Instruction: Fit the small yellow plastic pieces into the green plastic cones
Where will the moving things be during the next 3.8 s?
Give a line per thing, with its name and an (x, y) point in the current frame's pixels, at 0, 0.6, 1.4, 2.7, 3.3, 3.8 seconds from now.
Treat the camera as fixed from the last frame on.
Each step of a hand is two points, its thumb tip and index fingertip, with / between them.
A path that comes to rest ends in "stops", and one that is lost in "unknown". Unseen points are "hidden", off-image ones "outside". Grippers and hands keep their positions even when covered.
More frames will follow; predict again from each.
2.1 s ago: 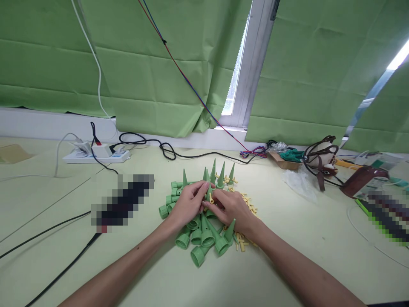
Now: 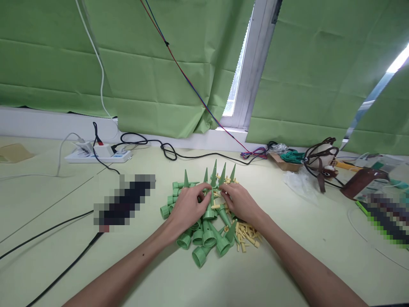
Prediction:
green plastic cone: (210, 207) (210, 208) (209, 202) (210, 198) (211, 197) (214, 193)
small yellow plastic piece: (216, 207) (217, 208) (215, 206) (215, 203) (216, 202) (220, 195)
left hand: (213, 192)/(214, 192) (211, 192)/(212, 196) (211, 187)/(208, 197) (211, 188)/(208, 198) (210, 188)/(207, 200) (219, 199)/(217, 193)
right hand: (224, 192)/(220, 194) (225, 197)/(221, 200) (225, 202)/(220, 205) (228, 206)/(222, 204) (227, 199)/(222, 202) (223, 188)/(221, 189)

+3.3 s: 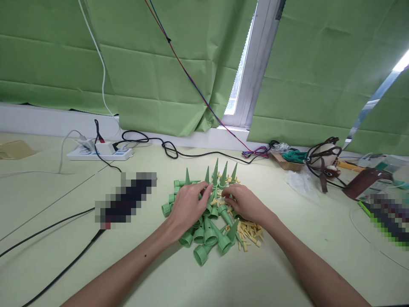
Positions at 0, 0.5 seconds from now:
left hand: (212, 186)/(208, 199) (220, 197)/(218, 192)
right hand: (228, 198)/(223, 200) (225, 186)/(223, 188)

